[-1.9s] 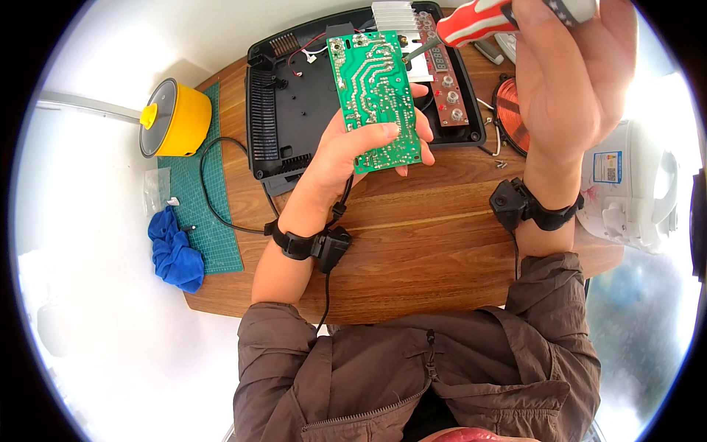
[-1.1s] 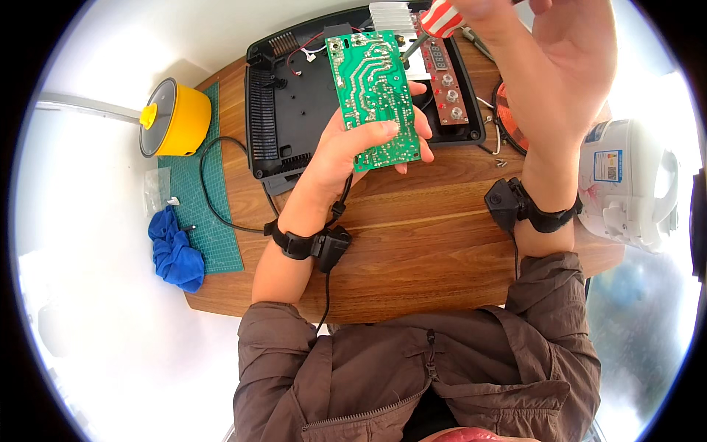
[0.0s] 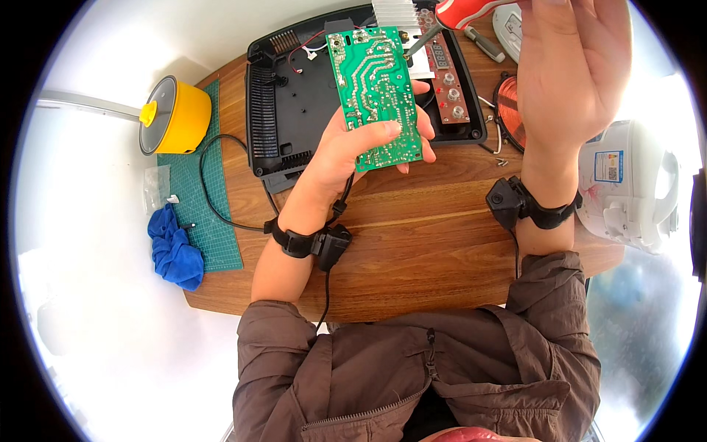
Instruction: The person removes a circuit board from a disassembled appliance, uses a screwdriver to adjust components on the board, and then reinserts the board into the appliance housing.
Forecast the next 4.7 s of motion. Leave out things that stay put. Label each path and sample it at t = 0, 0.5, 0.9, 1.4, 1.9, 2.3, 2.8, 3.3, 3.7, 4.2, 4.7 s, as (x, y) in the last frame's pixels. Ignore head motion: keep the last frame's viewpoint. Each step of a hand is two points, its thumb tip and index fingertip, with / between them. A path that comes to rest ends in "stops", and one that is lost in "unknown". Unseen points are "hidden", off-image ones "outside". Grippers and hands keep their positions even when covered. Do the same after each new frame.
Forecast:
stars-and-stripes screwdriver: (470, 8) (523, 68) (444, 42) (429, 50) (425, 53) (429, 52) (430, 53) (439, 51) (431, 57) (430, 55) (460, 26)
left hand: (401, 123)/(419, 86) (403, 121)/(422, 85) (400, 115)/(410, 74) (401, 116)/(417, 86) (396, 114)/(416, 84) (397, 114)/(415, 78) (403, 119)/(417, 88) stops

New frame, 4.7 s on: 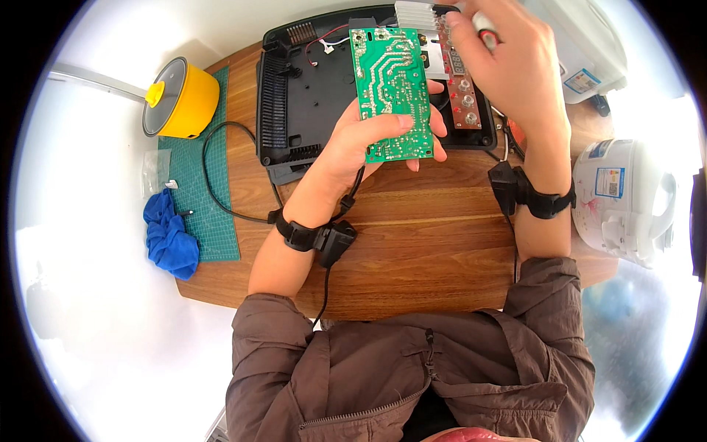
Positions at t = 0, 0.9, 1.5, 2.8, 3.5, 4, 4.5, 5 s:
stars-and-stripes screwdriver: (487, 38) (494, 57) (486, 53) (525, 38) (490, 4) (482, 7) (488, 8) (494, 5)
right hand: (462, 16)/(455, 1) (517, 5)/outside (516, 4)/outside (589, 25)/outside unknown

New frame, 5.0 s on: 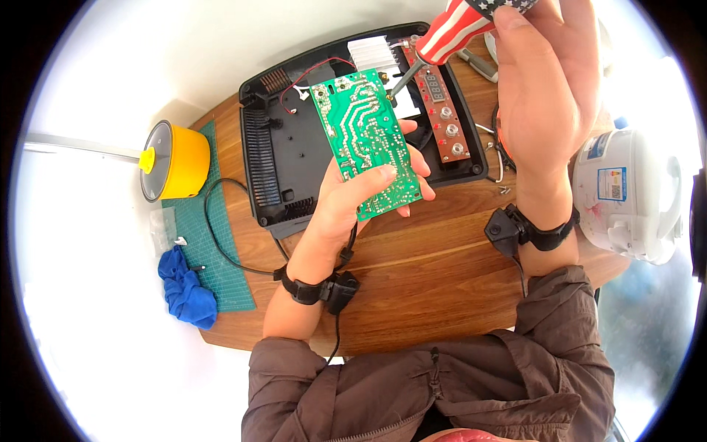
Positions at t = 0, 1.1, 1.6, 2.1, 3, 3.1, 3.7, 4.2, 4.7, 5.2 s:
stars-and-stripes screwdriver: (455, 28) (465, 30) (460, 30) (493, 26) (425, 95) (425, 97) (434, 92) (430, 95) (432, 92) (436, 92)

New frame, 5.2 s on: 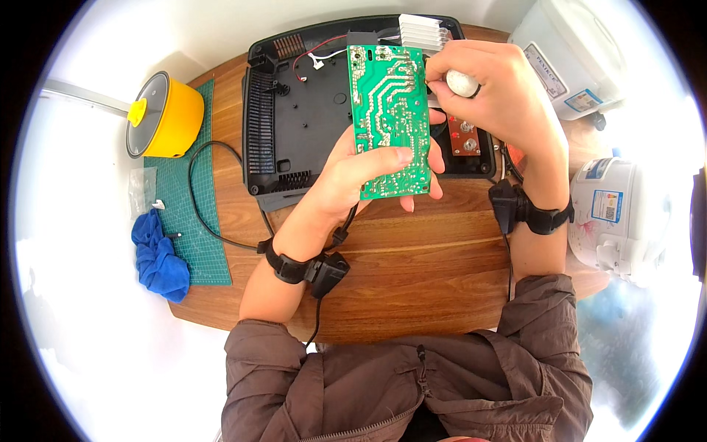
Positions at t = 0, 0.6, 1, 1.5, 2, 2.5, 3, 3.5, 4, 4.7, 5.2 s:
stars-and-stripes screwdriver: (464, 85) (466, 83) (502, 71) (530, 46) (528, 44) (516, 45) (502, 37) (516, 45) (507, 38) (513, 39) (501, 41)
left hand: (414, 150)/(436, 115) (412, 147)/(429, 120) (402, 144)/(425, 126) (394, 135)/(423, 127) (399, 135)/(426, 124) (398, 138)/(424, 124) stops
right hand: (437, 86)/(438, 76) (441, 82)/(436, 71) (464, 57)/(461, 48) unknown

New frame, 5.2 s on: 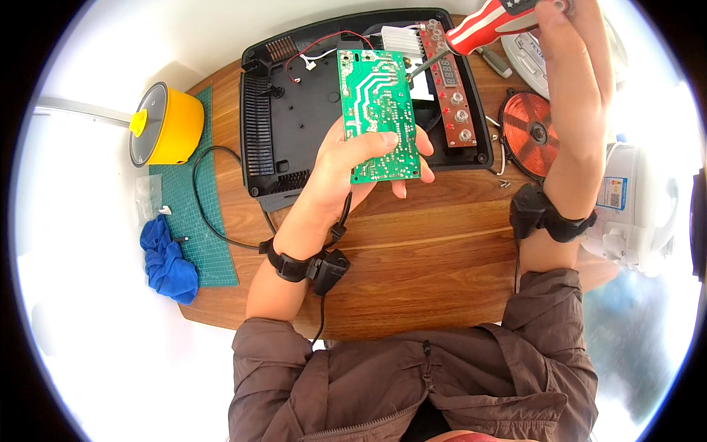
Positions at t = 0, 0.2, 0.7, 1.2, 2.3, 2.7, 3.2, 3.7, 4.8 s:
green circuit board with heat sink: (379, 115) (386, 113) (380, 117) (389, 112) (380, 115) (379, 118) hidden hidden (266, 68)
stars-and-stripes screwdriver: (485, 25) (501, 33) (491, 28) (507, 31) (492, 31) (484, 29) (501, 42) (482, 30) (429, 6)

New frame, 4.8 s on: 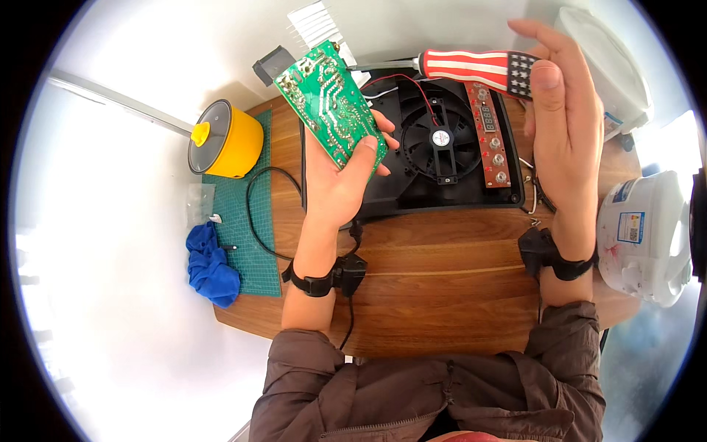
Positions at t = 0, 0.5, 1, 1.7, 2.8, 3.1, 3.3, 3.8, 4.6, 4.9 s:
green circuit board with heat sink: (333, 107) (334, 109) (326, 109) (312, 107) (318, 103) (322, 102) (322, 103) (323, 101) (293, 111) (290, 111)
stars-and-stripes screwdriver: (470, 67) (472, 66) (462, 70) (464, 66) (450, 67) (453, 65) (453, 65) (454, 64) (593, 123) (568, 123)
left hand: (372, 134)/(366, 104) (376, 133)/(371, 105) (367, 132)/(363, 105) (357, 134)/(348, 104) (352, 136)/(337, 102) (358, 136)/(342, 101) (357, 136)/(341, 101) (358, 134)/(342, 100) (324, 122)/(336, 95) (322, 114)/(335, 89)
right hand: (527, 64)/(514, 24) (506, 46)/(516, 6) (504, 54)/(521, 7) (525, 90)/(530, 30) (489, 57)/(488, 57) (495, 52)/(499, 68) (494, 50)/(498, 70) (495, 51)/(496, 64) (631, 49)/(585, 30) (610, 57)/(568, 31)

